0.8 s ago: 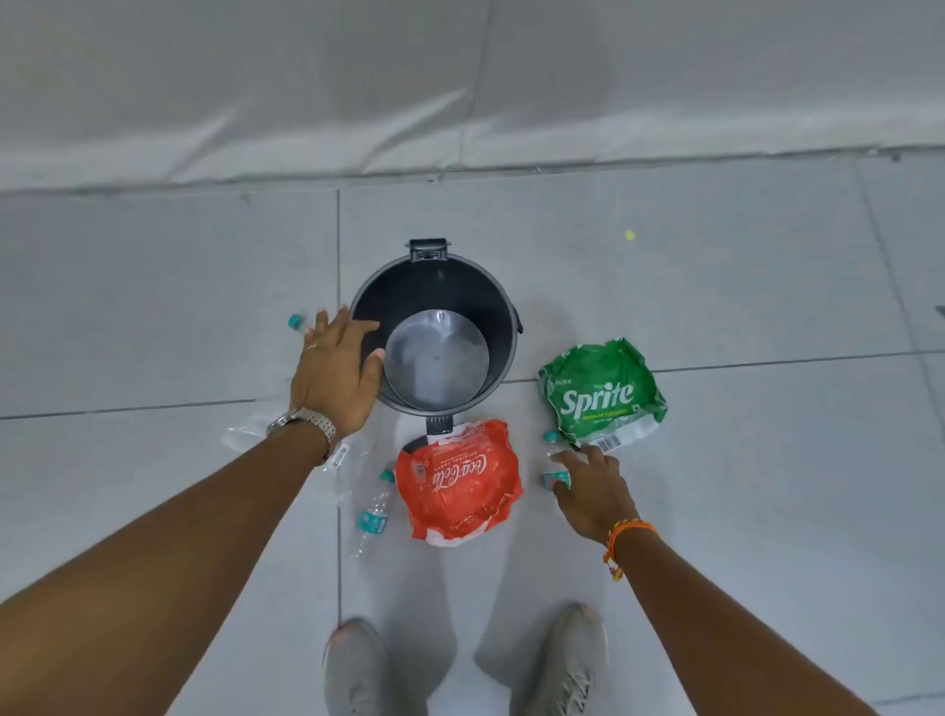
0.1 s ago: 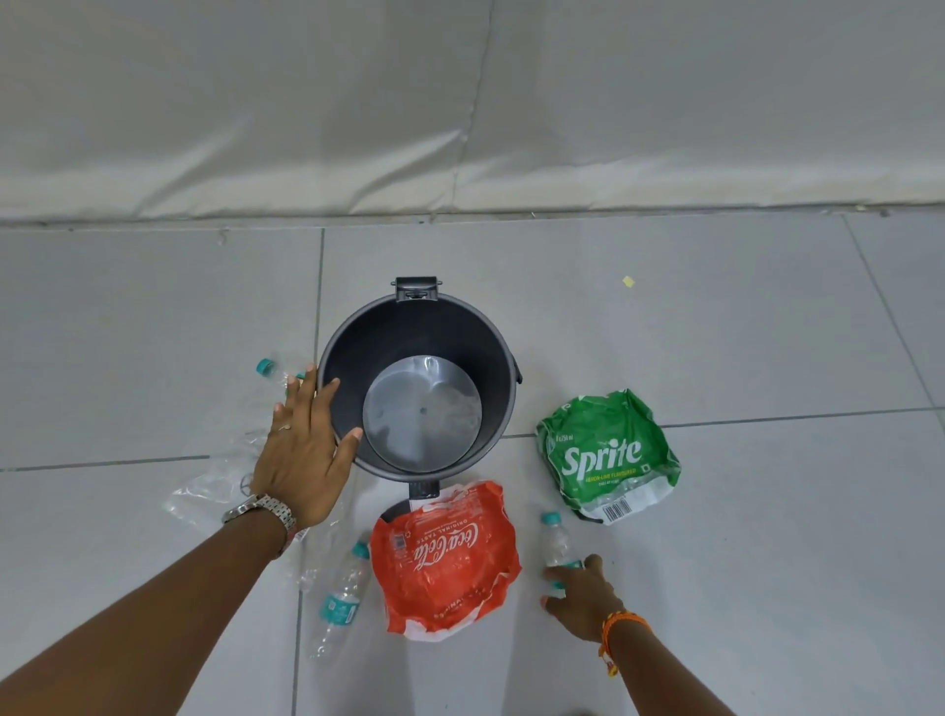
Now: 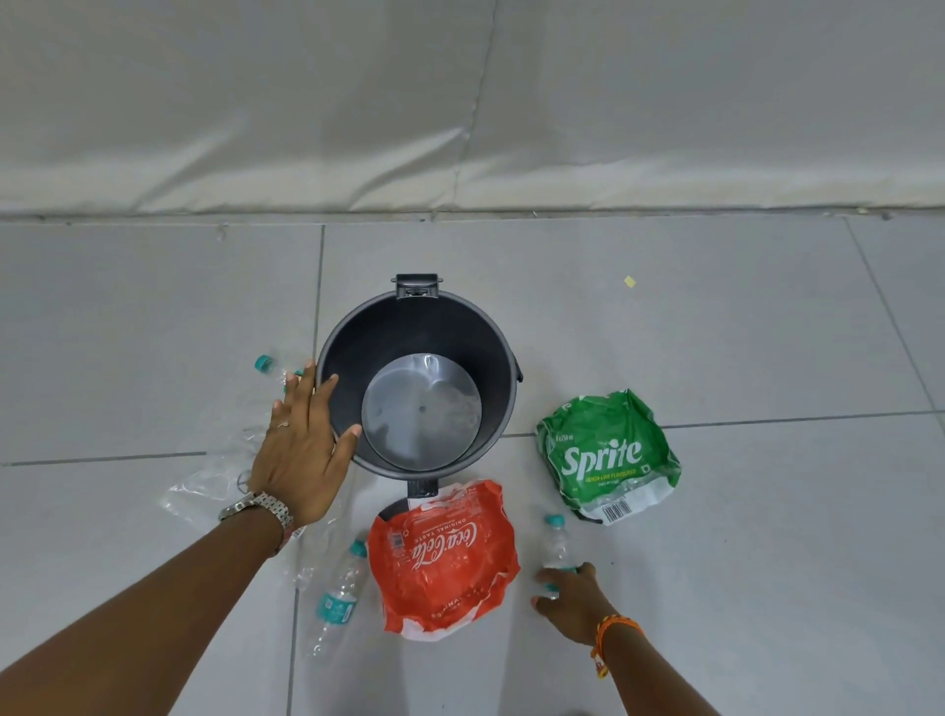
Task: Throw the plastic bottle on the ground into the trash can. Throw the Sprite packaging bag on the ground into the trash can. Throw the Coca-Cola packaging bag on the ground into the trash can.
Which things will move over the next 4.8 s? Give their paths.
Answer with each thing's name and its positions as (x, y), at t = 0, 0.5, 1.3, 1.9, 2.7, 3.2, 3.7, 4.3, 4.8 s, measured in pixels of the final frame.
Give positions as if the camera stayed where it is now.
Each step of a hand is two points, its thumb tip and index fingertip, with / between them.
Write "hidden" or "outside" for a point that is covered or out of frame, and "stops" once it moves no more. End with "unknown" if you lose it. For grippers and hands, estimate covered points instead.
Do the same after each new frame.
small clear plastic bottle with teal cap: (558, 562) (449, 367) (449, 439) (449, 439) (449, 439) (449, 439) (449, 439) hidden hidden
green Sprite packaging bag: (607, 456) (607, 456) (607, 456) (630, 402) (381, 459) stops
red Coca-Cola packaging bag: (443, 557) (443, 557) (443, 557) (443, 557) (443, 557) (438, 558) (614, 514) (407, 376) (400, 385)
right hand: (535, 602)/(539, 579) (449, 410)/(429, 392) (601, 572)/(590, 541) (623, 473)/(630, 450) (497, 407)/(473, 400) (485, 545)/(482, 530) (713, 485)/(722, 471) (471, 434)/(468, 403) (482, 413)/(503, 338)

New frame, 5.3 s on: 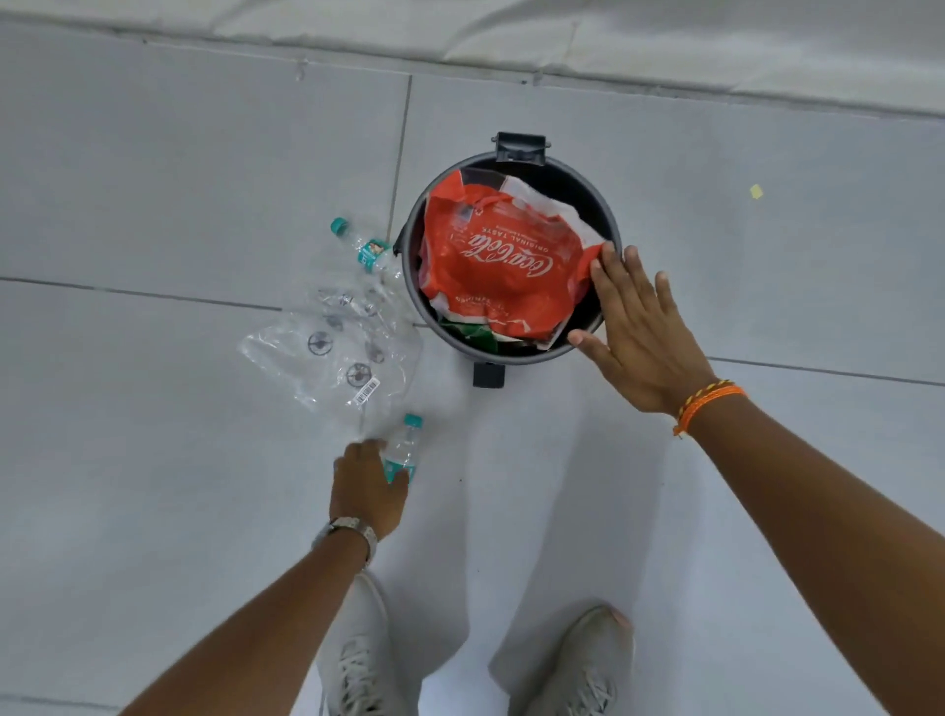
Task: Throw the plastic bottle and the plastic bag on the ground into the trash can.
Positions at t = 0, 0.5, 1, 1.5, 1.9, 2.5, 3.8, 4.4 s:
small clear plastic bottle with teal cap: (399, 461) (401, 416) (468, 276) (468, 276) (468, 276) hidden hidden hidden
clear plastic bag: (337, 354) (337, 354) (337, 354) (327, 361) (382, 350) (502, 188) (497, 246) (497, 246)
small clear plastic bottle with teal cap: (374, 255) (374, 255) (374, 255) (374, 255) (374, 255) (374, 255) (345, 268) (486, 227)
left hand: (401, 472)/(380, 447) (427, 428)/(405, 428) (377, 306)/(357, 304) (390, 383)/(371, 290) (313, 341)/(319, 316) (477, 233)/(496, 168) (358, 307)/(372, 285) (497, 238)/(493, 193)

